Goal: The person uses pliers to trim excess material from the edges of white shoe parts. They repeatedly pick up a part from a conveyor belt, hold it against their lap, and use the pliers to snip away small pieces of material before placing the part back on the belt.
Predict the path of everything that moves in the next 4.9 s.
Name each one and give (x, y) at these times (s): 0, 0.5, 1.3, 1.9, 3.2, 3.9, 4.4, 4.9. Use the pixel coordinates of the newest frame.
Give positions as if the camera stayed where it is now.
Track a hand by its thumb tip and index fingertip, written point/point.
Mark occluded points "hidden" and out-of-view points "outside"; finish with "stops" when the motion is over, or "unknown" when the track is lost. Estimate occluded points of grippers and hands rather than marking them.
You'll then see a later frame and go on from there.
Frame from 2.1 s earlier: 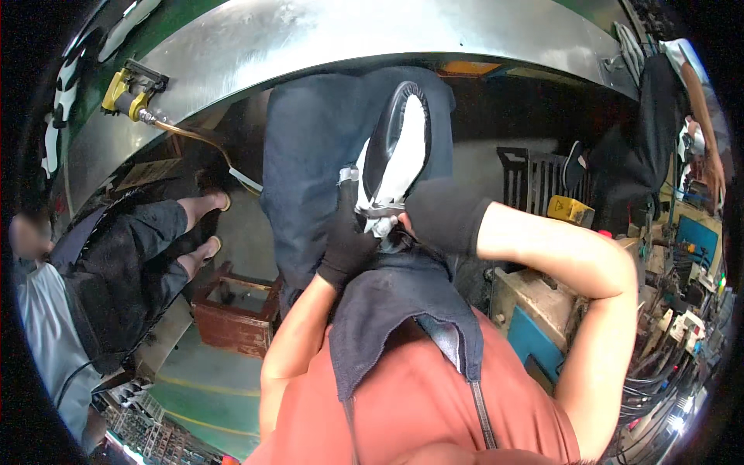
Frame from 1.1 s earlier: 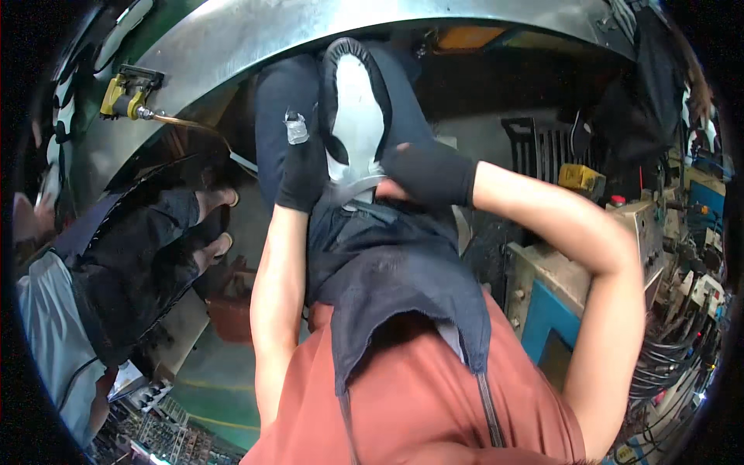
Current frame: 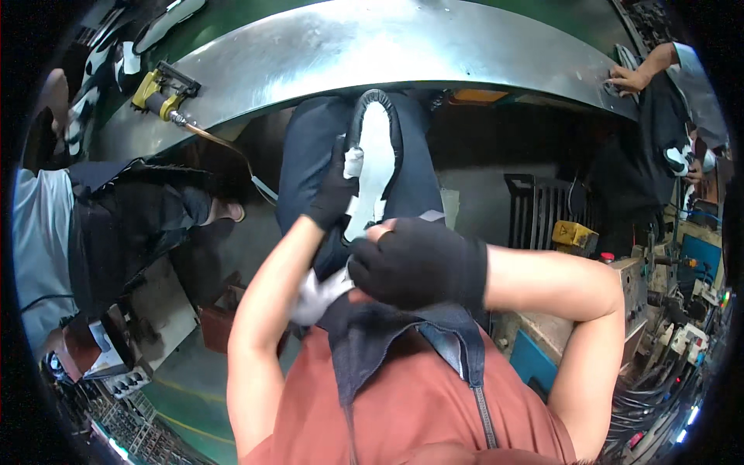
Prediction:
metal lasting pliers: (331, 288) (433, 188) (385, 192) (413, 162) (416, 289) (436, 202) (428, 184) (423, 170)
black and white shoe: (372, 163) (385, 165) (390, 161) (396, 172) outside stops
black and white shoe: (169, 21) (169, 21) (169, 21) (169, 21) (169, 21) (169, 21) outside (216, 50)
left hand: (352, 154)/(351, 139) (373, 154)/(366, 144) (393, 195)/(373, 147) (405, 199)/(371, 144) (342, 166)/(345, 148) (259, 50)/(249, 24) (218, 2)/outside (230, 94)/(249, 83)
right hand: (381, 254)/(395, 242) (442, 213)/(453, 216) (402, 218)/(418, 205) (423, 185)/(432, 189) (469, 420)/(426, 293) (422, 208)/(418, 227) (413, 191)/(414, 211) (407, 186)/(408, 202)

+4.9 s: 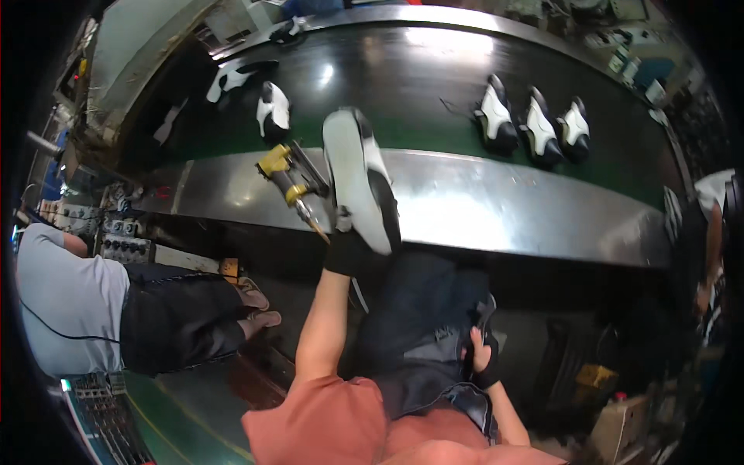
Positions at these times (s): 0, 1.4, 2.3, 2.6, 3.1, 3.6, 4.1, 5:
metal lasting pliers: (484, 320) (469, 336) (462, 330) (444, 333) (454, 326) (463, 318) (467, 328) (457, 337)
black and white shoe: (360, 180) (459, 329) (458, 330) (449, 322) (437, 367) (441, 328) (459, 321) (447, 322)
left hand: (349, 210)/(365, 205) (466, 291)/(476, 296) (471, 299)/(476, 300) (446, 309)/(454, 300) (426, 329)/(439, 324) (438, 314)/(430, 294) (453, 341)/(437, 313) (434, 341)/(425, 313)
right hand: (468, 330)/(465, 342) (483, 332)/(457, 343) (461, 343)/(454, 354) (439, 346)/(433, 333) (424, 387)/(424, 372) (472, 315)/(456, 334) (472, 339)/(478, 346) (466, 349)/(468, 350)

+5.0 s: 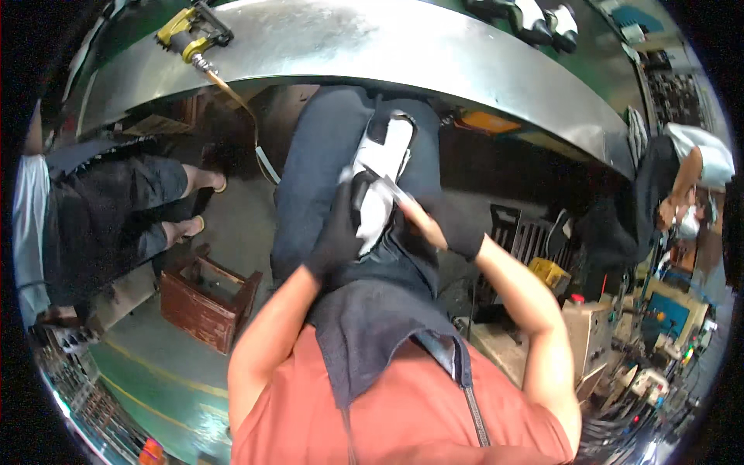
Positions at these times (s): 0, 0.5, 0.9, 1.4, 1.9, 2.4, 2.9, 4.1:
metal lasting pliers: (395, 193) (406, 196) (398, 238) (464, 234) (409, 198) (407, 202) (418, 205) (433, 179)
black and white shoe: (381, 177) (388, 167) (384, 177) (404, 169) (394, 162) (363, 151) (373, 166) (383, 164)
left hand: (367, 205)/(353, 170) (378, 199)/(360, 189) (378, 241)/(348, 192) (392, 188)/(374, 151) (382, 218)/(366, 183) (372, 191)/(360, 158) (358, 149)/(378, 152) (386, 159)/(371, 135)
right hand: (409, 208)/(411, 212) (419, 219)/(428, 231) (402, 248)/(407, 246) (471, 249)/(457, 264) (422, 212)/(440, 210) (417, 224)/(435, 223) (429, 221)/(426, 226) (448, 195)/(462, 197)

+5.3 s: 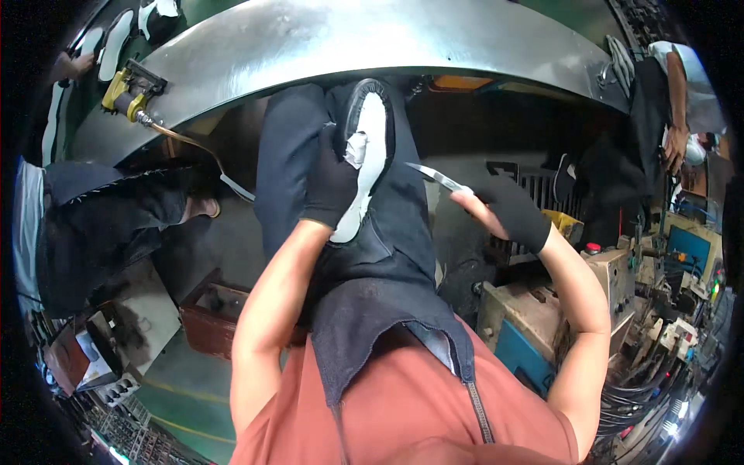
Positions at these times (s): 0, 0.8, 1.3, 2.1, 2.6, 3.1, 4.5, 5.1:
metal lasting pliers: (444, 180) (385, 193) (423, 178) (413, 183) (404, 161) (416, 180) (347, 164) hidden
black and white shoe: (364, 157) (369, 157) (357, 155) outside outside stops
black and white shoe: (160, 16) (160, 16) (160, 16) (160, 16) (164, 6) (266, 141) (320, 166) (334, 200)
left hand: (361, 143)/(340, 129) (369, 211)/(345, 145) (345, 182)/(327, 155) outside (178, 21)/(152, 37) (238, 123)/(230, 93) (305, 92)/(340, 97) (294, 170)/(302, 154)
right hand: (450, 198)/(459, 201) (396, 190)/(409, 182) (425, 197)/(427, 212) (422, 189)/(411, 221) (407, 167)/(401, 197) (422, 180)/(410, 205) (357, 186)/(350, 200) (347, 259)/(338, 240)

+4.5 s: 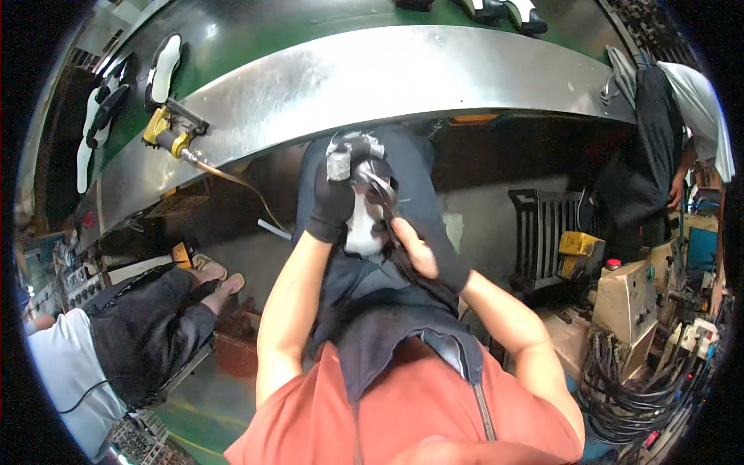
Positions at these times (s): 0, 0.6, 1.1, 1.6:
metal lasting pliers: (384, 203) hidden hidden (402, 190)
black and white shoe: (366, 207) (374, 235) (388, 270) (376, 224)
left hand: (348, 143)/(376, 146) (340, 210)/(345, 195) (371, 236)/(378, 221) (366, 207)/(354, 187)
right hand: (394, 223)/(387, 235) (385, 286)/(376, 270) (406, 317)/(401, 300) (411, 179)/(402, 212)

